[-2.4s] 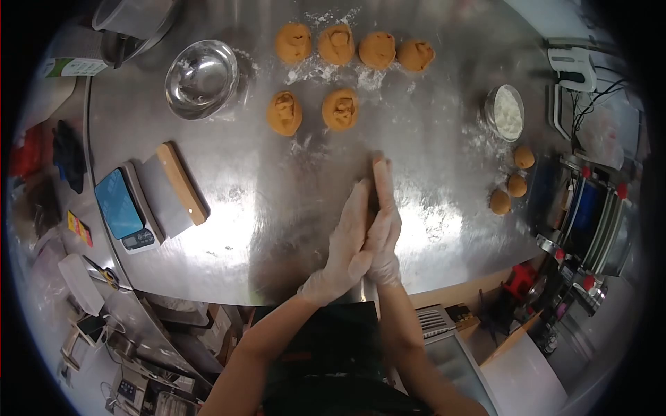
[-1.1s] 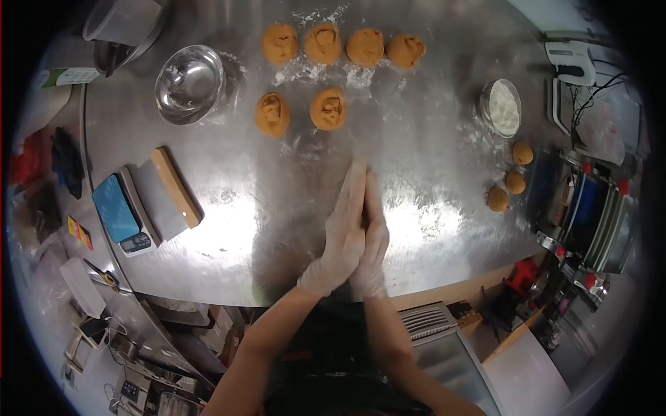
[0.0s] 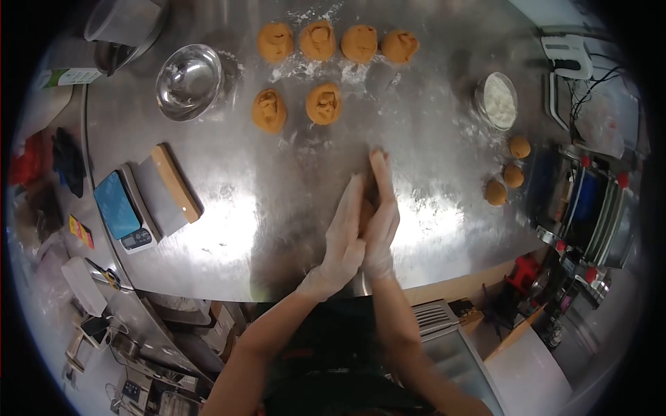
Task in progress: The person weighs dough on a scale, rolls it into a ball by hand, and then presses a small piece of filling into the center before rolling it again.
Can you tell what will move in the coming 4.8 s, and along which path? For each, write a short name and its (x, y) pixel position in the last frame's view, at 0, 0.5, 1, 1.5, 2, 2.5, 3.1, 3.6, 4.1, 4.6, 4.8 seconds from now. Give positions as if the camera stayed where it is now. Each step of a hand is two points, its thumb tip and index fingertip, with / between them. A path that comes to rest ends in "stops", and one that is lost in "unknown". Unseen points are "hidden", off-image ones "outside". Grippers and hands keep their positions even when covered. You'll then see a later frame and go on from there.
orange-brown dough ball: (365, 215) (357, 213) (501, 152) stops
orange-brown dough piece: (400, 46) (400, 46) (400, 46) (395, 46) (436, 113) (416, 278) (453, 277) (457, 263) (432, 234) (364, 230) (355, 229)
left hand: (365, 230)/(354, 180) (324, 220)/(329, 192) (328, 217)/(342, 192) (329, 215)/(341, 196) (267, 209)/(220, 181) (419, 143)/(421, 83) (481, 97)/(478, 91) (439, 154)/(455, 110) (401, 230)/(415, 199) (361, 240)/(366, 220) (354, 239)/(357, 217)
right hand: (369, 190)/(370, 160) (347, 224)/(358, 195) (495, 155)/(511, 143) (396, 60)/(414, 21) (449, 100)/(443, 78) (417, 289)/(427, 264) (455, 288)/(464, 266) (460, 275)/(465, 253) (429, 247)/(443, 221) (382, 203)/(391, 191) (382, 190)/(386, 187)

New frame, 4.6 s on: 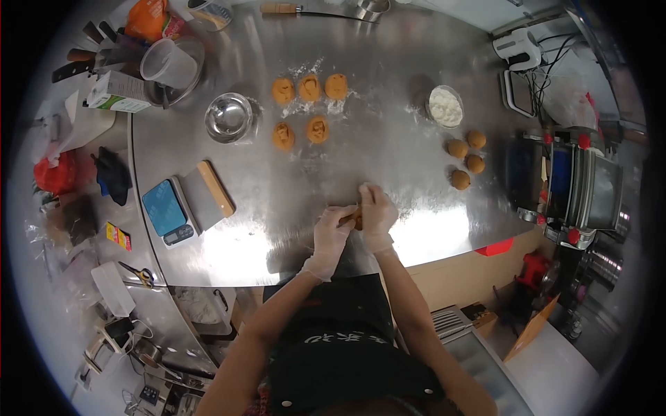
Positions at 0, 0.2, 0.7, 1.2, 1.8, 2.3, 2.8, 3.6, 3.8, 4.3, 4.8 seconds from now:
left hand: (352, 221)/(354, 206) (347, 221)/(347, 204) (343, 209)/(341, 198) (352, 229)/(357, 217) (345, 230)/(354, 222) (353, 237)/(355, 221) (352, 224)/(351, 201) (354, 216)/(352, 208) (357, 216)/(355, 211) (359, 216)/(359, 208) (359, 233)/(365, 222)
right hand: (364, 193)/(370, 185) (362, 183)/(365, 181) (355, 182)/(359, 180) (363, 188)/(368, 184) (371, 199)/(374, 196) (377, 214)/(372, 216) (346, 184)/(351, 184) (365, 190)/(369, 189) (371, 186)/(377, 188) (376, 190)/(379, 190) (380, 197)/(383, 199)

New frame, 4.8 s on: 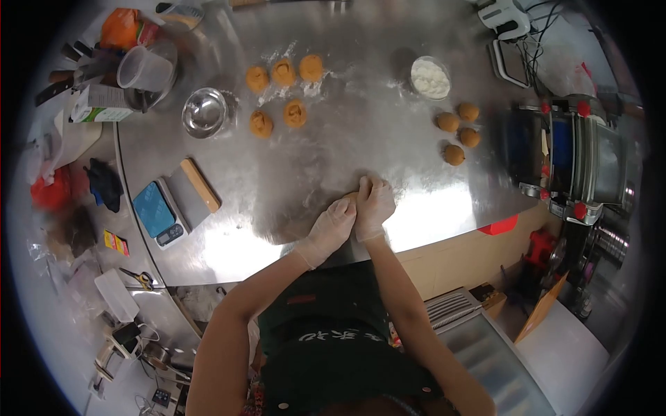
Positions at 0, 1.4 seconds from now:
orange-brown dough piece: (353, 202) (329, 203)
left hand: (348, 217)/(354, 206) (339, 215)/(329, 194)
right hand: (367, 179)/(371, 181) (324, 174)/(327, 170)

